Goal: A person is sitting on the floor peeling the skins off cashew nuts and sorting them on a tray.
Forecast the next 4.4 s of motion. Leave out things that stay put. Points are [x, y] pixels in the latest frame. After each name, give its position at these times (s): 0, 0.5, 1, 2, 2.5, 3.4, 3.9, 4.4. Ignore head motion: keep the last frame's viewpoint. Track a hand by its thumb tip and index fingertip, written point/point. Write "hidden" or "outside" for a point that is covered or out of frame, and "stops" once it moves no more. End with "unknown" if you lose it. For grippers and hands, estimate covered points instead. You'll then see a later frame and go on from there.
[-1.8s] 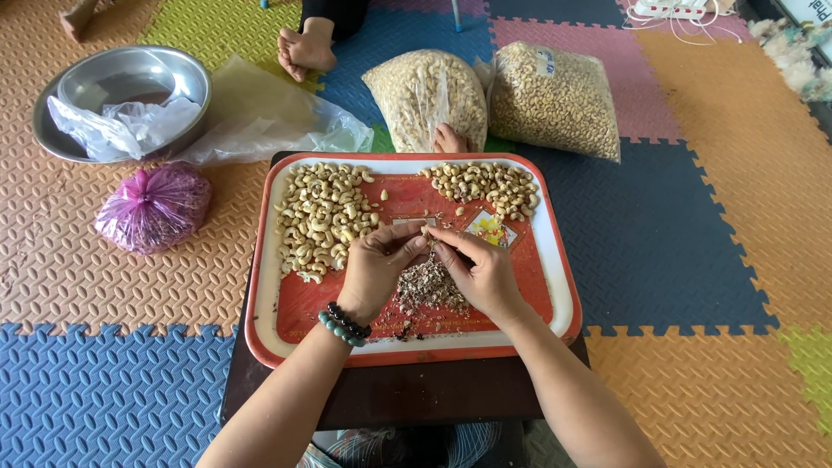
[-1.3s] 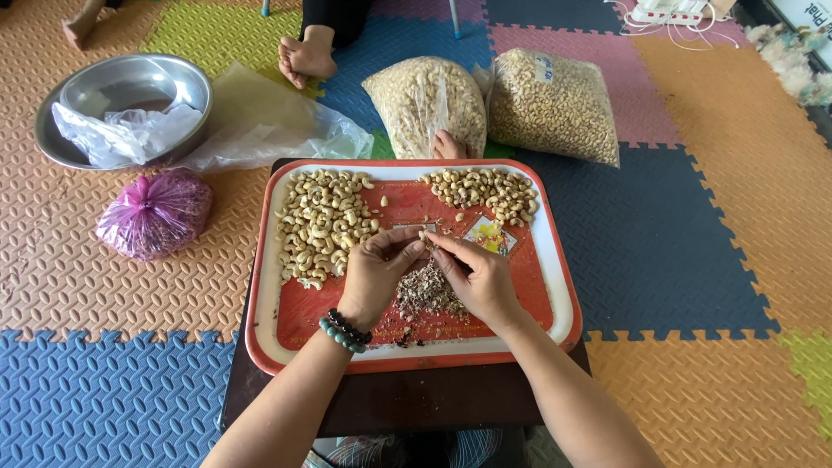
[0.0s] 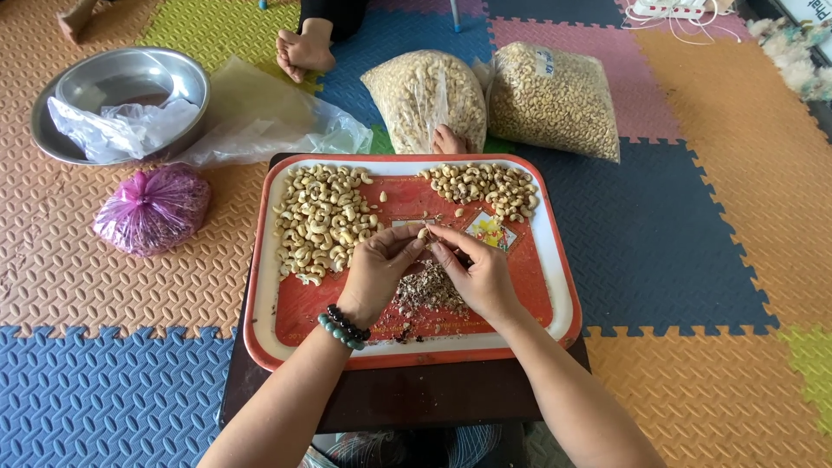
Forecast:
small dark-handled peeling knife: [460, 256] [460, 256] [465, 249] [507, 220] [491, 230] [465, 250] stops
left hand: [419, 241]/[421, 228] [420, 243]/[419, 231] [420, 240]/[425, 230] [443, 216]/[443, 212] [448, 223]/[444, 212] [427, 231]/[425, 228] stops
right hand: [435, 243]/[427, 226] [437, 242]/[429, 228] [439, 236]/[432, 226] [497, 211]/[491, 196] [475, 217]/[469, 204] [440, 240]/[433, 227] stops

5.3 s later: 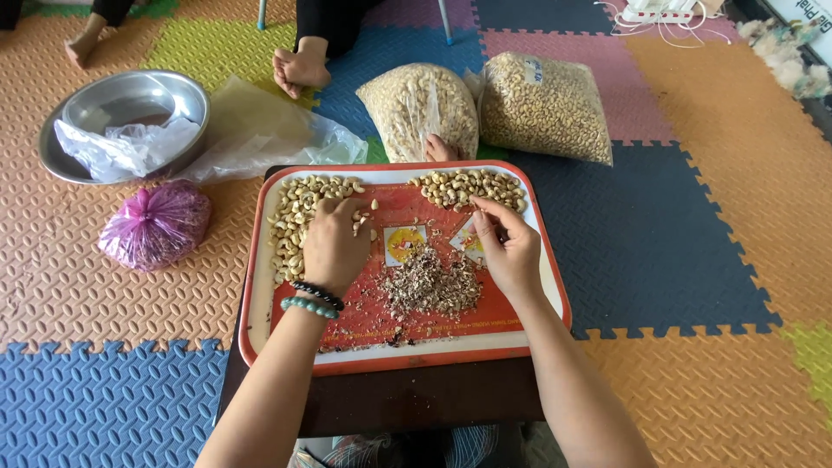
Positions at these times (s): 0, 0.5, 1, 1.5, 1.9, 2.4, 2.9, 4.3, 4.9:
small dark-handled peeling knife: [498, 230] [512, 227] [511, 227] [481, 235] [457, 253] stops
left hand: [368, 222]/[368, 207] [431, 221]/[431, 225] [449, 191]/[449, 196] [422, 220]/[427, 210] [411, 232]/[411, 219] [419, 243]/[414, 213] [417, 240]/[415, 212] [424, 241]/[419, 214] [423, 241]/[419, 218]
right hand: [477, 213]/[471, 199] [493, 208]/[487, 193] [492, 209]/[488, 193] [461, 219]/[466, 191] [432, 243]/[423, 231] stops

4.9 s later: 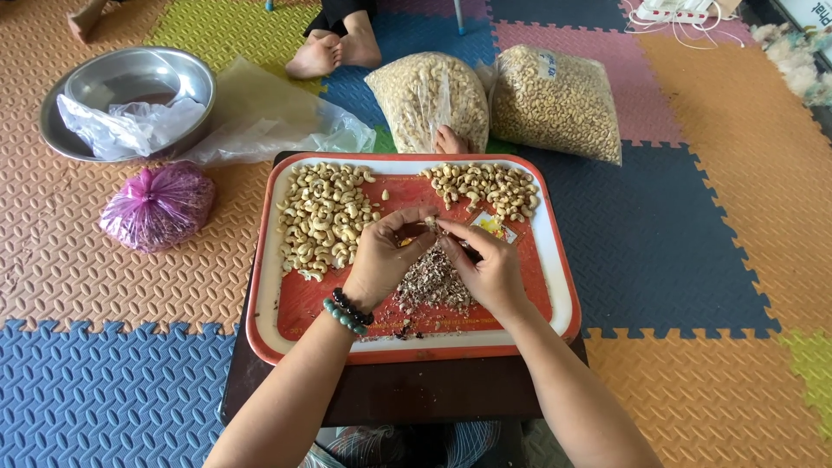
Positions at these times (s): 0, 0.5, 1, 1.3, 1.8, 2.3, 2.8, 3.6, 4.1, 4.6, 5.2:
small dark-handled peeling knife: [469, 250] [469, 256] [476, 249] [474, 248] [532, 277] [473, 247] [473, 251] [473, 250] [470, 253] [471, 250] [474, 247]
left hand: [435, 238]/[431, 214] [433, 239]/[430, 217] [435, 240]/[432, 219] [425, 230]/[426, 215] [421, 228]/[427, 222] [428, 228]/[425, 216] [434, 235]/[431, 211] stops

